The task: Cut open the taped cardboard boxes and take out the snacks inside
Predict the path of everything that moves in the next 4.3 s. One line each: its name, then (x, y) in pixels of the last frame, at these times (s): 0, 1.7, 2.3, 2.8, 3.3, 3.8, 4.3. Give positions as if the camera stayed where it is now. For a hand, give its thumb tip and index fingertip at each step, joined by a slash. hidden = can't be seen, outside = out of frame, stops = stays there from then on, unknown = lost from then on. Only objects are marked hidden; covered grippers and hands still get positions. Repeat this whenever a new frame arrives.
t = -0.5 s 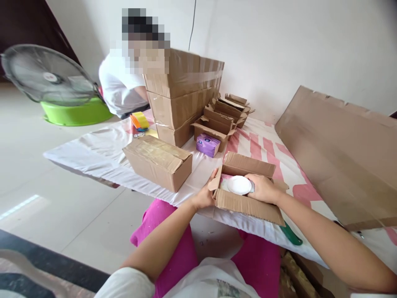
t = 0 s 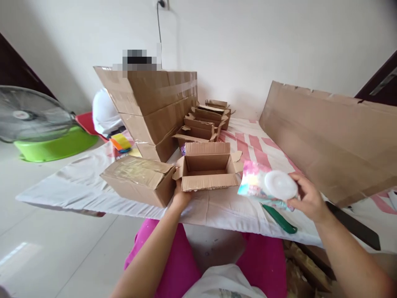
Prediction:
pink and teal pack with white lid: (268, 185) (265, 158) (266, 172) (227, 184) (214, 185) (213, 183) (206, 185)
right hand: (283, 196)/(282, 179) (273, 159)/(274, 150) (274, 172)/(269, 165) (235, 183)/(241, 175) (231, 188)/(229, 181) (225, 192)/(227, 185) (209, 199)/(208, 184)

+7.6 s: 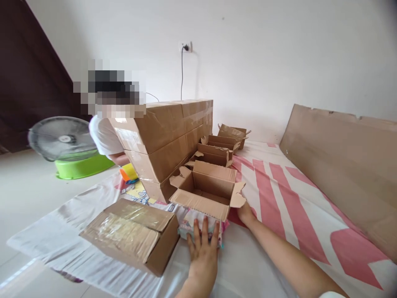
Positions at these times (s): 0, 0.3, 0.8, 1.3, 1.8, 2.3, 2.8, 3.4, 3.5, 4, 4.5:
small brown cardboard box: (208, 190) (211, 188) (210, 181) stops
pink and teal pack with white lid: (202, 227) (201, 217) (204, 211) (202, 205) (202, 211) stops
small cardboard box with yellowish tape: (131, 234) (131, 234) (131, 234) (131, 234) (131, 234) (168, 247) (274, 273) (279, 291) (281, 288) (277, 287) (273, 282)
green utility knife: outside outside outside outside outside outside outside (349, 290) (359, 281) (269, 271) (261, 271)
left hand: (218, 245)/(218, 222) (217, 234)/(218, 213) (214, 222)/(219, 205) (214, 213)/(218, 197) (219, 286)/(225, 258) (128, 236)/(138, 228) outside/(226, 262) outside/(230, 293) outside outside outside
right hand: (233, 198)/(230, 193) (234, 201)/(231, 196) (234, 202)/(232, 196) (234, 205)/(232, 196) (232, 241)/(234, 223) outside/(214, 258) outside/(311, 281) outside/(342, 276) (362, 290)/(350, 264) (288, 272)/(254, 259) (276, 272)/(248, 261)

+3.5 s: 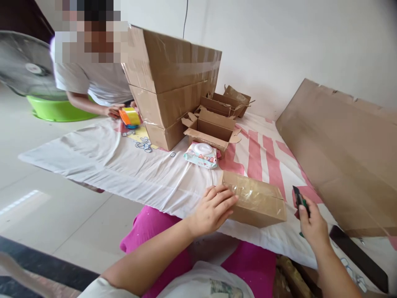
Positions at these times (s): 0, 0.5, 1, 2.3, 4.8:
small cardboard box with yellowish tape: (253, 200) (250, 201) (249, 200) (252, 203) (246, 194)
green utility knife: (301, 202) (251, 185) (246, 186) hidden (295, 232)
left hand: (230, 210)/(237, 199) (231, 208)/(237, 200) (231, 208)/(238, 200) (234, 201)/(226, 186) (214, 202)/(214, 189)
right hand: (301, 206)/(299, 196) (261, 189)/(240, 182) (253, 190)/(236, 184) unknown

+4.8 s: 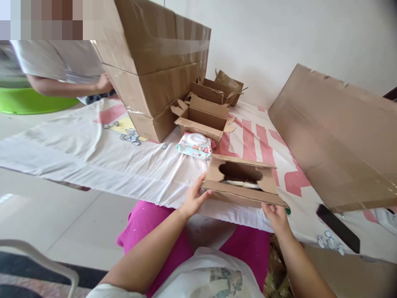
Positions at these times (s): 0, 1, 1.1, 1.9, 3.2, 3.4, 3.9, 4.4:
small cardboard box with yellowish tape: (242, 182) (250, 190) (248, 189) (247, 188) (239, 186) (240, 190) (238, 187) (237, 183)
left hand: (211, 191)/(210, 179) (226, 220)/(228, 223) (228, 223)/(231, 225) (225, 218)/(229, 219) (211, 206)/(224, 205) (215, 204)/(228, 204) (230, 202)/(231, 191) (216, 198)/(219, 178)
right hand: (262, 202)/(262, 190) (229, 231)/(229, 222) (234, 225)/(233, 226) (321, 233)/(328, 236) (262, 189)/(255, 186) (266, 190)/(262, 176) (257, 196)/(263, 166) (257, 206)/(260, 168)

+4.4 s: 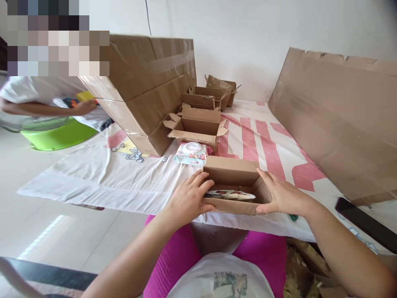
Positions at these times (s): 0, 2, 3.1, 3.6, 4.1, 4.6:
small cardboard box with yellowish tape: (234, 187) (180, 167) (174, 167) stops
white snack packet: (231, 195) hidden (246, 201) (267, 142) (262, 165) (243, 204)
left hand: (212, 206)/(212, 185) (157, 186)/(154, 184) (231, 205)/(230, 188) (251, 146)/(246, 143) (252, 170)/(247, 162) (228, 209)/(225, 191)

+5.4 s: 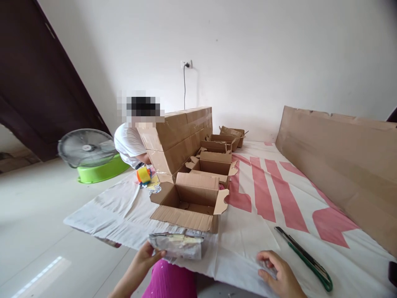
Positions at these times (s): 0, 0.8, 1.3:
white snack packet: (177, 246) (188, 231) (190, 226)
left hand: (167, 248)/(167, 238) (180, 227)/(177, 223) (182, 222)/(180, 219)

